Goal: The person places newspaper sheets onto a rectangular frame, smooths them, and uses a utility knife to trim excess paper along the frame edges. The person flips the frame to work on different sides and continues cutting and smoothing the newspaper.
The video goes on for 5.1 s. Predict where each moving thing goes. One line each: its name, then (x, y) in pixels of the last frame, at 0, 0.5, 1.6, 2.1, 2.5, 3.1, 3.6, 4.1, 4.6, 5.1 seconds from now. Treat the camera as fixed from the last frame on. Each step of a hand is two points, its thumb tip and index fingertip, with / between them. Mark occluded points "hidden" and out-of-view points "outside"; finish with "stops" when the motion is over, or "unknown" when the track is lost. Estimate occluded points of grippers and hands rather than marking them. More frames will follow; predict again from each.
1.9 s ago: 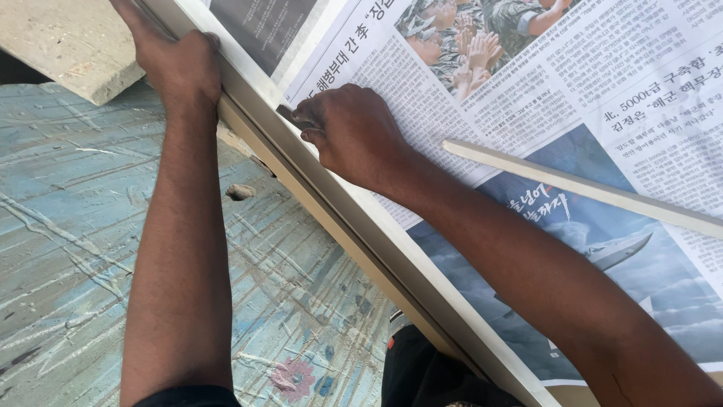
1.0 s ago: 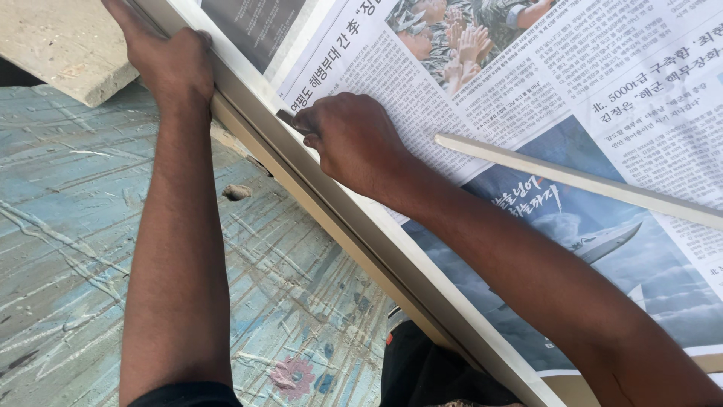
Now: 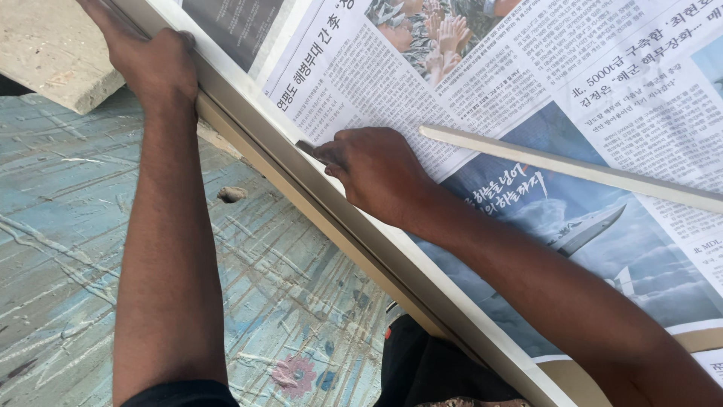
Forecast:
metal utility knife blade: (312, 150) (314, 154) (322, 164) (339, 181) (338, 178) (320, 163) (321, 165) (331, 175) (348, 190) (360, 204)
right hand: (327, 169)/(316, 158) (331, 173)/(321, 163) (340, 186)/(329, 174) (359, 206)/(349, 192) (360, 201)/(352, 186) (339, 186)/(330, 172) (340, 188)/(329, 173) (351, 202)/(340, 183) (364, 219)/(358, 201) (381, 236)/(372, 216)

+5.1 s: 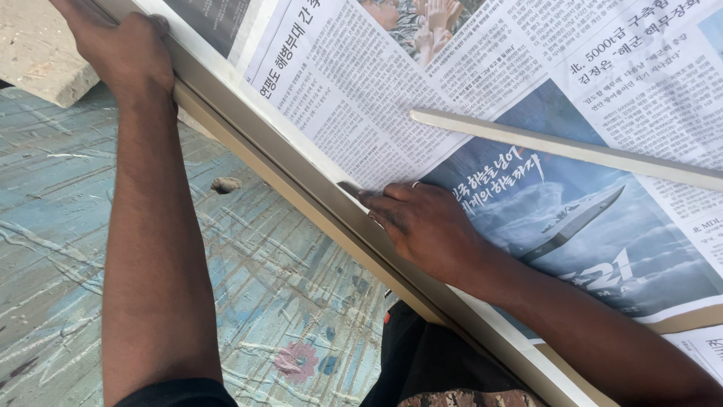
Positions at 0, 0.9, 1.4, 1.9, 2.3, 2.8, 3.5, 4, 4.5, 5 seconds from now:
metal utility knife blade: (352, 191) (400, 235) (431, 264) (453, 283) (472, 293) (484, 283) (515, 267) (407, 121) (229, 50) (144, 18)
left hand: (158, 36)/outside (155, 35)/outside (144, 24)/outside (148, 16)/(137, 8) (151, 21)/outside outside outside (130, 35)/(92, 13) outside outside
right hand: (375, 224)/(366, 203) (432, 272)/(413, 245) (465, 302)/(444, 273) (488, 317)/(469, 293) (506, 323)/(487, 301) (509, 304)/(495, 282) (531, 280)/(534, 264) (430, 149)/(431, 132) (242, 69)/(248, 57) (157, 46)/(157, 24)

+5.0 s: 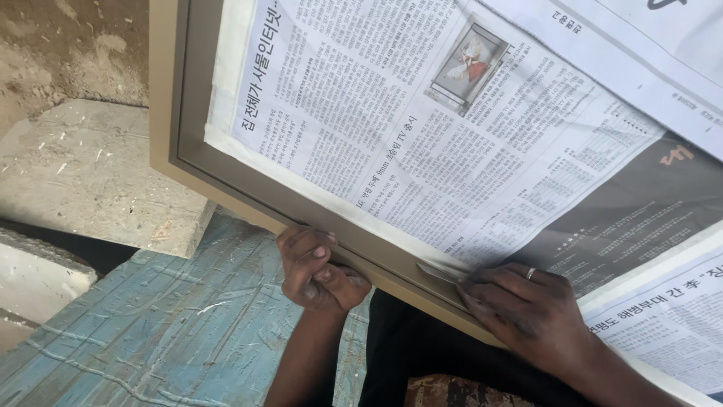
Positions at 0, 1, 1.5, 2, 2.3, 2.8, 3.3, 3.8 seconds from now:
metal utility knife blade: (442, 274) (643, 77) (635, 42) (649, 68) (642, 68) (648, 77) (515, 134) (502, 141)
left hand: (322, 263)/(322, 253) (583, 155)/(563, 39) (617, 90)/outside (563, 140)/(625, 11) (558, 141)/(615, 14) (541, 163)/(615, 39) (459, 144)/(562, 69) (424, 107)/(538, 71)
right hand: (469, 301)/(466, 284) (664, 106)/(691, 100) (671, 69)/(679, 62) (684, 93)/(689, 94) (672, 98)/(689, 90) (670, 111)/(692, 96) (504, 160)/(516, 161) (486, 157)/(500, 158)

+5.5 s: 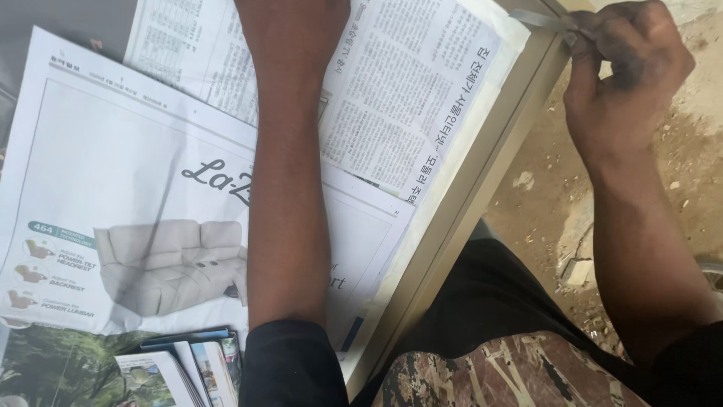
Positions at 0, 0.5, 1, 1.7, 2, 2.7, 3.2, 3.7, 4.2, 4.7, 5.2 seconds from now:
right hand: (585, 38)/(576, 26) (581, 33)/(563, 21) (575, 32)/(555, 16) (584, 29)/(563, 12) (582, 21)/(562, 10) (586, 29)/(565, 10) (582, 23)/(562, 11) (581, 33)/(564, 11) (589, 25)/(570, 4) (576, 28)/(559, 19) (578, 21)/(563, 15)

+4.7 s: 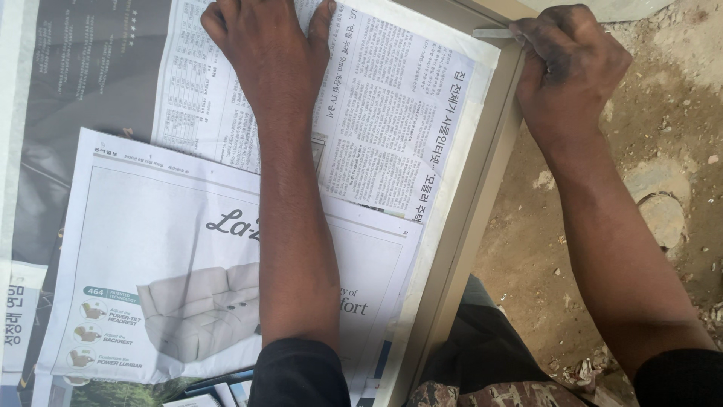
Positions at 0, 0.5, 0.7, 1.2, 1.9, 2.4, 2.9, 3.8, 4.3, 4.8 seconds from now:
metal utility knife blade: (493, 33) (493, 33) (493, 32) (492, 32) (491, 34) (520, 37) (519, 240) (566, 261) (562, 286) (563, 285)
left hand: (325, 7)/outside (325, 7)/outside (324, 5)/outside (328, 6)/outside (326, 3)/outside (327, 7)/outside (353, 19)/outside (444, 40)/(435, 41) (422, 38)/(412, 27) (442, 40)/(435, 35)
right hand: (540, 38)/(521, 33) (539, 33)/(523, 30) (544, 41)/(523, 30) (543, 36)/(523, 31) (542, 39)/(520, 36) (555, 46)/(552, 42) (536, 242)/(533, 237) (577, 258)/(577, 257) (574, 282)/(571, 282) (575, 281)/(571, 281)

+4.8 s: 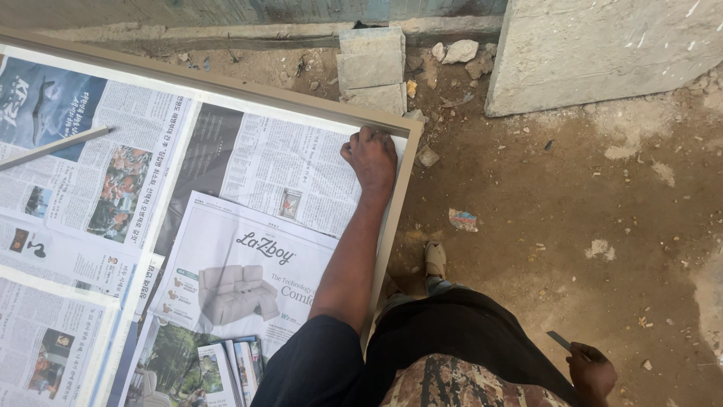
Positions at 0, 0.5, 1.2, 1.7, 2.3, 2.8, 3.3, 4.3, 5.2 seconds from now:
metal utility knife blade: (560, 341) (561, 348) (557, 337) (544, 308) (538, 302) (499, 246) (459, 58) (367, 142) (333, 118)
left hand: (389, 140)/(385, 137) (381, 137)/(375, 137) (300, 177)/(294, 176) (223, 232)/(216, 232) (186, 278)/(181, 282) outside outside outside (288, 130)/(284, 110)
right hand: (571, 336)/(570, 338) (569, 342)/(571, 343) (552, 345)/(550, 325) (542, 299)/(546, 292) (541, 293)/(544, 297) (493, 235)/(497, 236) (472, 63)/(467, 53) (369, 148)/(365, 139) (346, 121)/(344, 114)

